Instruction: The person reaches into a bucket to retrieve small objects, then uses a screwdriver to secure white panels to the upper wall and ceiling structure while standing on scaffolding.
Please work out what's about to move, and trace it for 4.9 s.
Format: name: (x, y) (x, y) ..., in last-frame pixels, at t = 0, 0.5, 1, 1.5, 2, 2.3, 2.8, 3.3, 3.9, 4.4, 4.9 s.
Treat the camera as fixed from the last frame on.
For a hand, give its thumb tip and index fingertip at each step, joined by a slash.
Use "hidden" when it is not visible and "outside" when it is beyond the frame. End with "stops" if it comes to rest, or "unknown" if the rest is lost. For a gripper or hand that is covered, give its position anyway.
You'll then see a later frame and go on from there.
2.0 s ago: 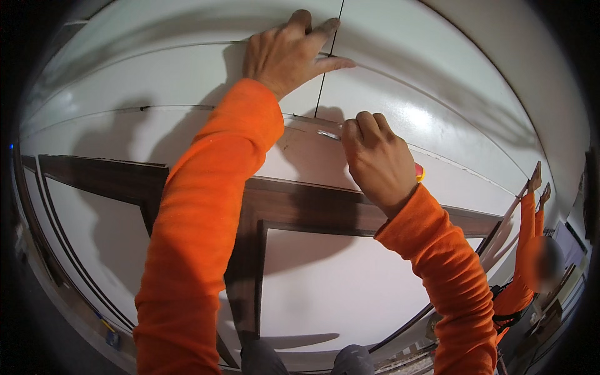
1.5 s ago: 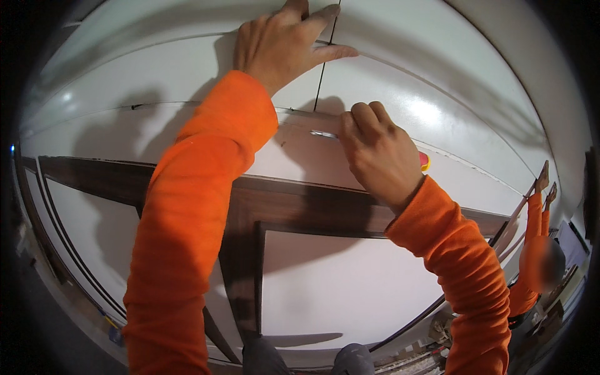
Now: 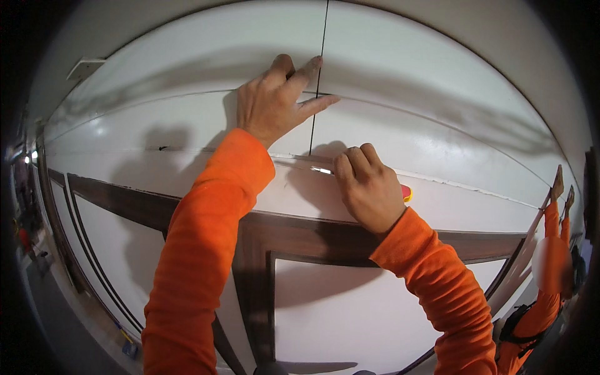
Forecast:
yellow and red screwdriver: (362, 181) (361, 181) (374, 178) (363, 159) (416, 317) (402, 335) (384, 354) (413, 211) (383, 113) (368, 108) (340, 142)
dark metal screw: hidden hidden hidden (343, 163) (345, 162) (341, 163) (317, 155) (346, 165) (344, 167) (343, 166) (337, 166)
left hand: (331, 99)/(316, 64) (318, 95)/(321, 64) (328, 178)/(333, 159) (333, 171)/(332, 160) (341, 165)/(337, 163) (339, 162)/(332, 168) (321, 156)/(313, 159) (336, 166)/(336, 163) (333, 171)/(331, 167) (332, 170)/(331, 166) (330, 169)/(324, 171)
right hand: (351, 177)/(343, 161) (343, 177)/(342, 166) (350, 170)/(347, 156) (344, 165)/(350, 157) (415, 299)/(398, 312) outside (378, 353)/(377, 346) (391, 206)/(389, 202) (360, 111)/(361, 109) (345, 106)/(343, 101) (340, 145)/(315, 97)

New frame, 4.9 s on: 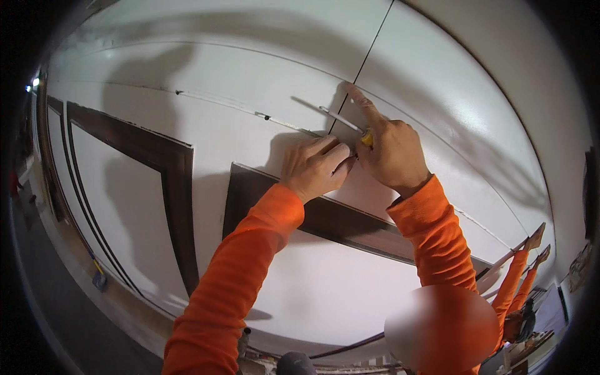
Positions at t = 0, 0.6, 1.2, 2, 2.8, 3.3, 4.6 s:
yellow and red screwdriver: (367, 138) (408, 155) (391, 131) (394, 191) (377, 177) (369, 175) (366, 173)
dark metal screw: (354, 156) (361, 152) (361, 152) (361, 149) (360, 147) (349, 144) (352, 143)
left hand: (347, 156)/(342, 156) (355, 149)/(353, 148) (356, 152)/(357, 147) (358, 151)/(357, 148) (359, 150)/(362, 146) (357, 150)/(359, 145) (357, 150)/(363, 142)
right hand: (365, 139)/(358, 89) (411, 166)/(411, 149) (392, 145)/(396, 128) (403, 204)/(406, 196) (393, 196)/(401, 197) (387, 190)/(394, 189) (384, 191)/(398, 188)

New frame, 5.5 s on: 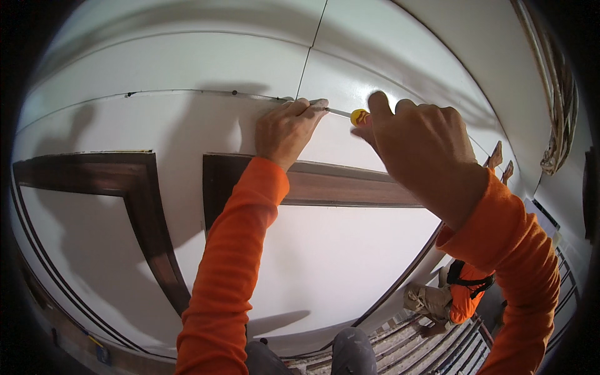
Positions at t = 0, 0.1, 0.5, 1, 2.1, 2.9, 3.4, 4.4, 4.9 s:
yellow and red screwdriver: (358, 118) (355, 122) (345, 115) (352, 118) (356, 116) (351, 114) (345, 115) (378, 97) (401, 99)
left hand: (322, 114)/(324, 104) (322, 114)/(324, 104) (320, 114)/(322, 104) (321, 114)/(323, 104) (322, 113)/(324, 104) (318, 113)/(318, 106) (319, 114)/(321, 104) (311, 111)/(313, 97) (304, 105)/(306, 85)
right hand: (376, 130)/(385, 128) (368, 138)/(377, 133) (369, 123)/(374, 118) (375, 134)/(378, 126) (377, 130)/(384, 132) (362, 126)/(368, 119) (355, 132)/(369, 129) (400, 120)/(408, 121) (401, 99)/(408, 96)

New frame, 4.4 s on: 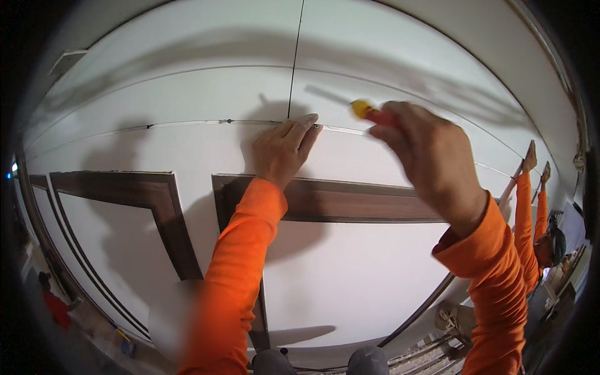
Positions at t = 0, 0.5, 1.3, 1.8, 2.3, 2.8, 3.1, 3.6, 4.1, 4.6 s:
yellow and red screwdriver: (361, 109) (411, 106) (406, 103) (400, 98) (407, 96) (403, 92) (407, 94) (383, 145) (303, 141) (311, 132)
left hand: (314, 130)/(313, 116) (305, 124)/(302, 106) (278, 74)/(276, 53) (274, 70)/(278, 55) (278, 69)/(280, 55) (274, 68)/(281, 51) (274, 68)/(280, 51) (277, 70)/(280, 54) (281, 71)/(283, 56) (284, 71)/(283, 54)
right hand: (387, 131)/(400, 130) (411, 106)/(418, 102) (409, 99)/(421, 100) (406, 99)/(418, 97) (415, 91)/(426, 97) (406, 94)/(416, 91) (408, 94)/(418, 95) (374, 137)/(378, 121) (314, 135)/(316, 129) (320, 134)/(323, 127)

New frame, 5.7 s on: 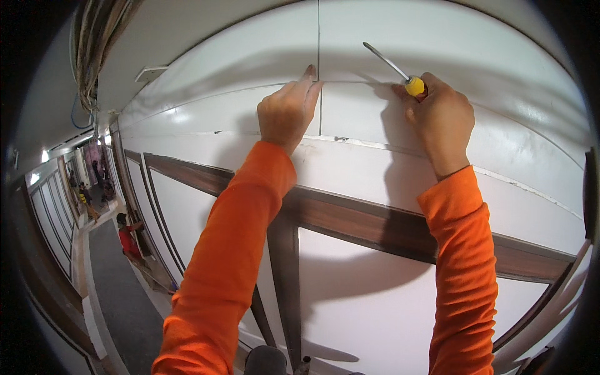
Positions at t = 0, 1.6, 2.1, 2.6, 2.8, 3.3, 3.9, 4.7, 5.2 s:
yellow and red screwdriver: (414, 86) (320, 369) (351, 365) (378, 364) (370, 361) (360, 369) (441, 310) (507, 220) (506, 207)
dark metal screw: hidden hidden hidden (360, 350) (348, 338) (345, 335) (450, 264) (474, 172) (476, 169)
left hand: (317, 86)/(312, 72) (305, 355)/(311, 355) (337, 350)/(343, 347) (352, 348)/(356, 345) (350, 336)/(355, 340) (344, 332)/(349, 332) (453, 255)/(451, 265) (478, 171)/(486, 182) (476, 164)/(489, 179)
right hand: (407, 88)/(422, 92) (310, 370)/(319, 364) (338, 362)/(341, 364) (363, 356)/(364, 357) (359, 359)/(365, 354) (354, 372)/(361, 358) (429, 318)/(442, 301) (513, 238)/(517, 217) (515, 223)/(516, 207)

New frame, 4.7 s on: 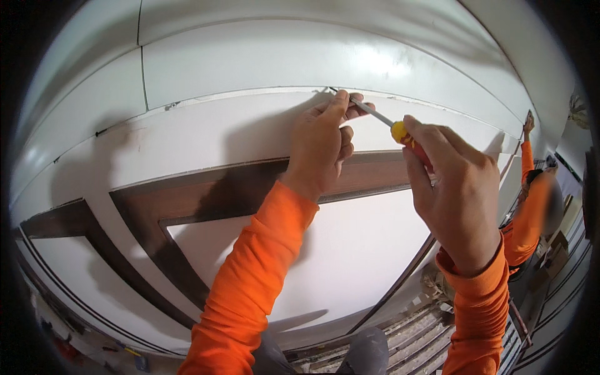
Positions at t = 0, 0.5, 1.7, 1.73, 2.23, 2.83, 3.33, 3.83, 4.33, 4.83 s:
yellow and red screwdriver: (400, 131) (397, 117) (402, 109) (401, 109) (410, 111) (397, 104) (385, 113) (390, 119) hidden hidden
dark metal screw: hidden hidden (144, 48) (143, 49) (148, 47) (135, 49) (134, 50) (132, 50) stops
left hand: (344, 90)/(357, 100) (341, 84)/(360, 96) (154, 44)/(148, 21) (154, 44)/(149, 22) (156, 43)/(149, 27) (145, 47)/(141, 28) (138, 50)/(141, 31) (139, 48)/(142, 23) stops
right hand: (416, 148)/(414, 125) (415, 131)/(411, 114) (418, 118)/(415, 104) (418, 118)/(415, 104) (420, 114)/(425, 108) (424, 118)/(415, 102) (397, 124)/(403, 115) (395, 128)/(398, 117) (369, 128)/(359, 102) (357, 102)/(363, 96)

